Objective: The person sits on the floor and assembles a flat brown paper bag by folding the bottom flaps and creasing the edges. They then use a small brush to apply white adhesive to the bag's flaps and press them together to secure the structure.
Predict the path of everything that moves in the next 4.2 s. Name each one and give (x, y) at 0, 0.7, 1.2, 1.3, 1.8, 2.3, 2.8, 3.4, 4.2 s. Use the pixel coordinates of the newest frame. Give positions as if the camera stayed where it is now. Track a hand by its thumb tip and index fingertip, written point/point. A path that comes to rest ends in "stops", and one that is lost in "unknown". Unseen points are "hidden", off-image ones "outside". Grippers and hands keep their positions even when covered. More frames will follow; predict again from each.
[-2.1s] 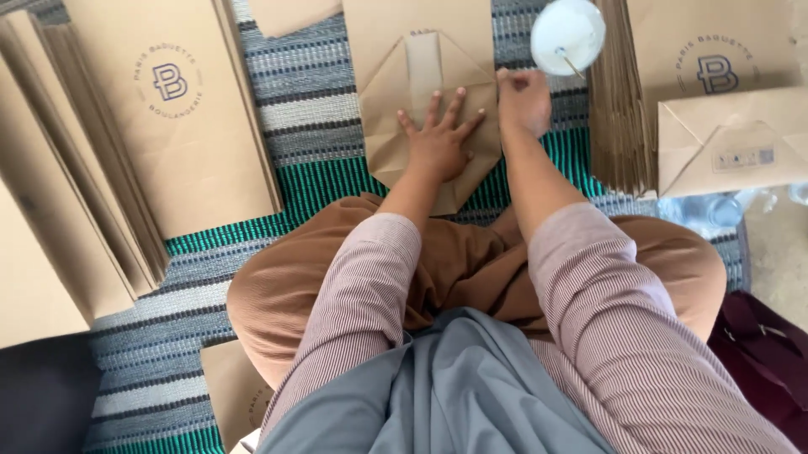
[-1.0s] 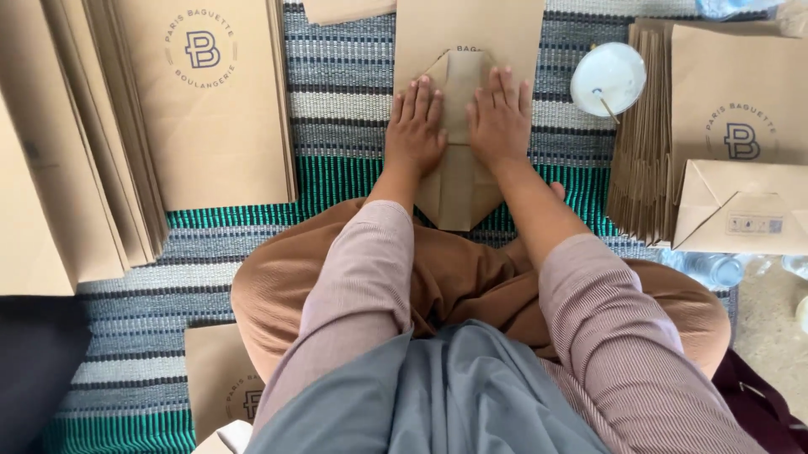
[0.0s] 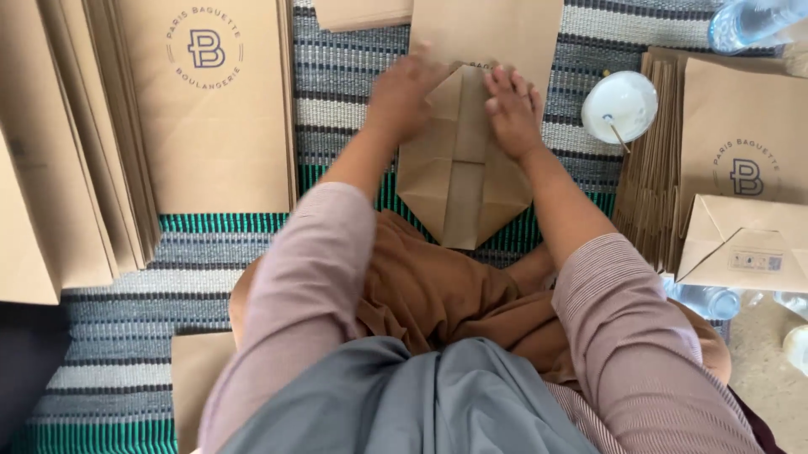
left hand: (420, 99)/(449, 67) (399, 151)/(398, 143) (400, 153)/(395, 126) (398, 149)/(390, 119) (393, 159)/(389, 115) (393, 155)/(406, 125) (410, 132)/(424, 112) (412, 147)/(424, 110) (417, 160)/(425, 108)
right hand: (489, 98)/(484, 75) (411, 135)/(404, 107) (399, 145)/(400, 104) (398, 143)/(399, 103) (394, 117)/(409, 84) (421, 151)/(415, 143) (413, 184)/(400, 152) (411, 202)/(399, 167) (473, 170)/(462, 141)

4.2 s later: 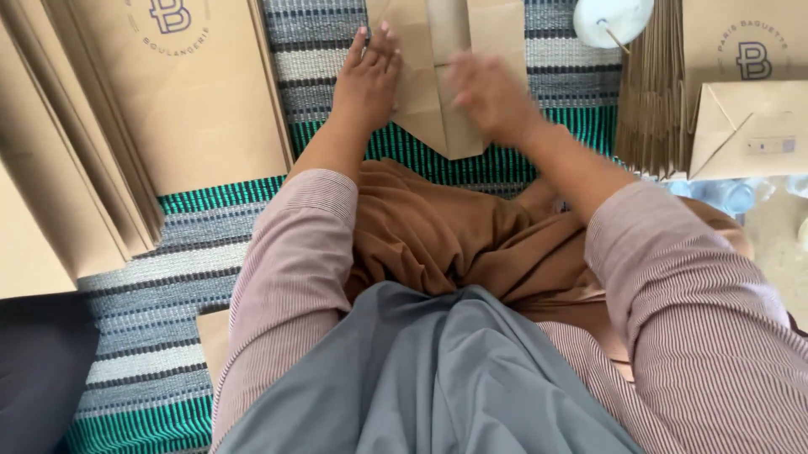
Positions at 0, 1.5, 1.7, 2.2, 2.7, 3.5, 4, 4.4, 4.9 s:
brown paper bag with folded bottom flaps: (448, 53) (448, 52) (446, 44) (446, 62) (448, 71) (446, 67) (444, 68) (445, 54) (448, 40)
left hand: (400, 106)/(400, 47) (483, 116)/(476, 67) (484, 117)/(475, 65) (485, 111)/(478, 66) (482, 132)/(477, 65) (482, 143)/(479, 63) (475, 149)/(478, 63) stops
right hand: (457, 97)/(443, 71) (514, 94)/(530, 73) (506, 86)/(521, 80) (494, 113)/(503, 109) (491, 120)/(505, 110) (482, 138)/(492, 117) (494, 114)/(504, 95) (495, 116)/(489, 82) (478, 120)/(490, 61)

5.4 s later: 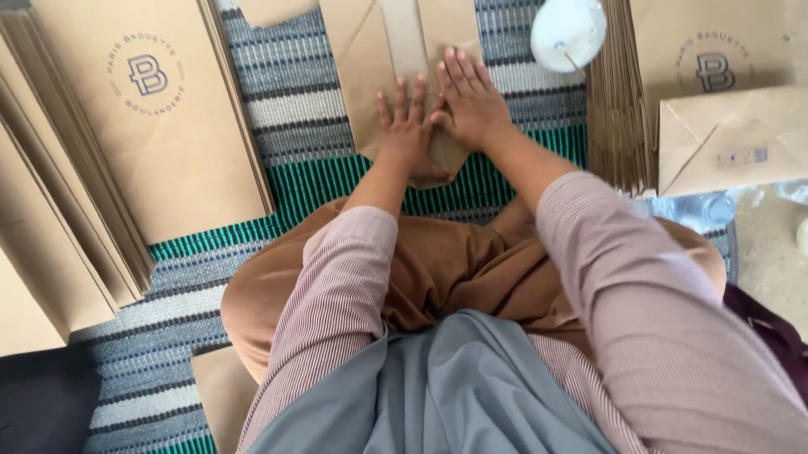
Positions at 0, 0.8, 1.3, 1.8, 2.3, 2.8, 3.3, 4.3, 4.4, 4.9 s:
brown paper bag with folded bottom flaps: (409, 66) (411, 81) (418, 88) (418, 84) (415, 65) (416, 57) (417, 58) (417, 58) (419, 60) (419, 79)
left hand: (450, 175)/(444, 90) (395, 125)/(393, 91) (399, 121)/(396, 82) (403, 122)/(398, 82) (406, 102)/(397, 90) (405, 81)/(393, 63) (402, 72)/(399, 33) (408, 101)/(382, 59) (408, 118)/(372, 76) (418, 155)/(382, 102)
right hand: (427, 118)/(440, 62) (436, 97)/(429, 73) (395, 176)/(407, 138) (403, 202)/(394, 141) (426, 90)/(443, 38) (428, 85)/(438, 37) (438, 43)/(435, 10) (436, 81)/(451, 33) (433, 114)/(454, 60) (428, 148)/(452, 91)

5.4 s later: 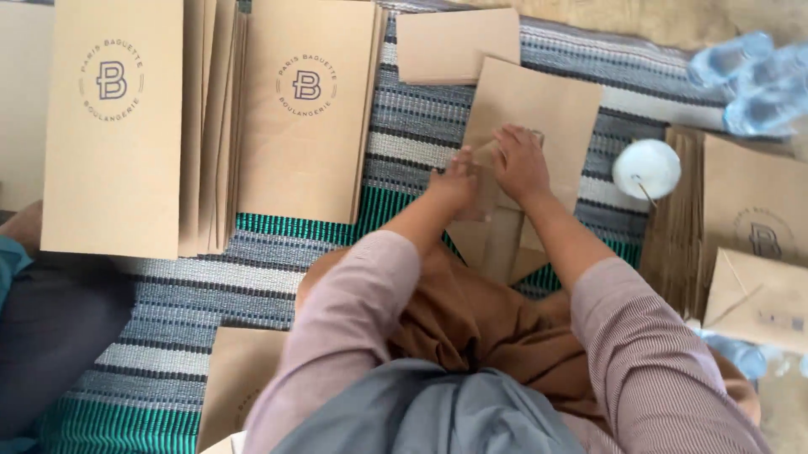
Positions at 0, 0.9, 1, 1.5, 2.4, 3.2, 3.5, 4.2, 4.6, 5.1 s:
rectangular cardboard insert: (457, 45) (438, 32) (406, 38) (518, 228) (518, 209) (526, 205) (527, 206) (524, 208) (519, 206) (514, 207)
thin glue brush stick: (646, 193) (646, 193) (646, 193) (646, 193) (632, 179) (630, 163) (628, 164) (646, 166) (506, 188) (496, 204)
left hand: (487, 221)/(478, 167) (392, 212)/(410, 159) (394, 208)/(413, 163) (421, 158)/(426, 168) (457, 203)/(444, 195) (454, 195)/(454, 196) (456, 199)/(457, 196) (458, 205)/(462, 196) (455, 203)/(462, 197) (448, 202)/(458, 199)
right hand: (492, 147)/(495, 133) (431, 67)/(427, 65) (438, 69)/(435, 69) (521, 228)/(513, 218) (628, 195)/(650, 200) (647, 167)/(636, 169) (644, 170)/(633, 175) (657, 180)/(651, 178) (521, 187)/(521, 199) (501, 208)/(500, 207)

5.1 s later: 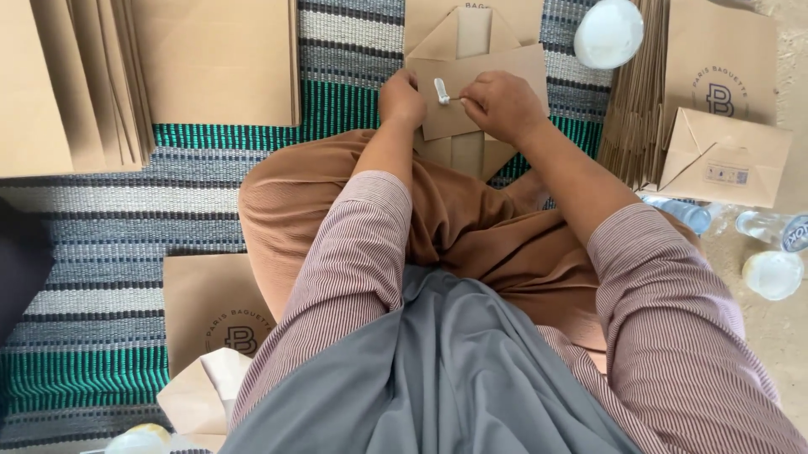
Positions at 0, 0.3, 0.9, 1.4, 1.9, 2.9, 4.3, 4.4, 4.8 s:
thin glue brush stick: (458, 98) (466, 104) (487, 91) (490, 107) (566, 20) (558, 61) (529, 81) (510, 84) (499, 115)
right hand: (464, 99)/(463, 99) (477, 97)/(479, 107) (492, 105)/(499, 110) (493, 107)/(505, 118) (582, 21)/(577, 39) (569, 57)/(565, 76) (534, 76)/(532, 87) (511, 85)/(510, 84) (500, 111)/(501, 119)

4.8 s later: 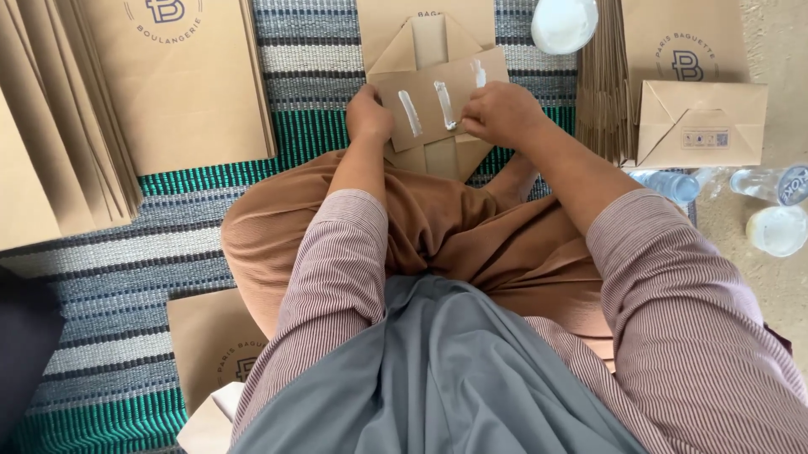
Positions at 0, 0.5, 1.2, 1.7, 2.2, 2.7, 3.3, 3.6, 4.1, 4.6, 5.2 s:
brown paper bag with folded bottom flaps: (431, 63) (431, 63) (431, 63) (431, 63) (431, 63) (431, 63) (431, 63) (427, 67) (426, 59) (431, 33) (439, 45)
rectangular cardboard insert: (441, 97) (441, 101) (442, 97) (441, 97) (440, 97) (433, 85) (473, 90) (516, 75) (517, 53) (512, 43) (461, 71)
thin glue brush stick: (460, 122) (462, 126) (497, 94) (489, 102) (569, 14) (559, 28) hidden hidden hidden hidden (564, 34)
left hand: (370, 116)/(384, 108) (371, 118)/(384, 109) (371, 115)/(384, 107) (373, 114)/(383, 104) (372, 111)/(381, 102) (363, 94)/(369, 76) (385, 96)/(379, 68) (417, 117)/(364, 84) (431, 104)/(371, 69) (413, 68)/(381, 46) (396, 74)/(381, 48)
right hand: (467, 115)/(470, 122) (469, 120)/(472, 125) (514, 91)/(513, 103) (495, 103)/(503, 110) (578, 24)/(573, 28) (580, 14)/(572, 31) (557, 93)/(551, 80) (583, 81)/(580, 67) (580, 63)/(576, 53) (577, 62)/(572, 53) (526, 82)/(519, 76)

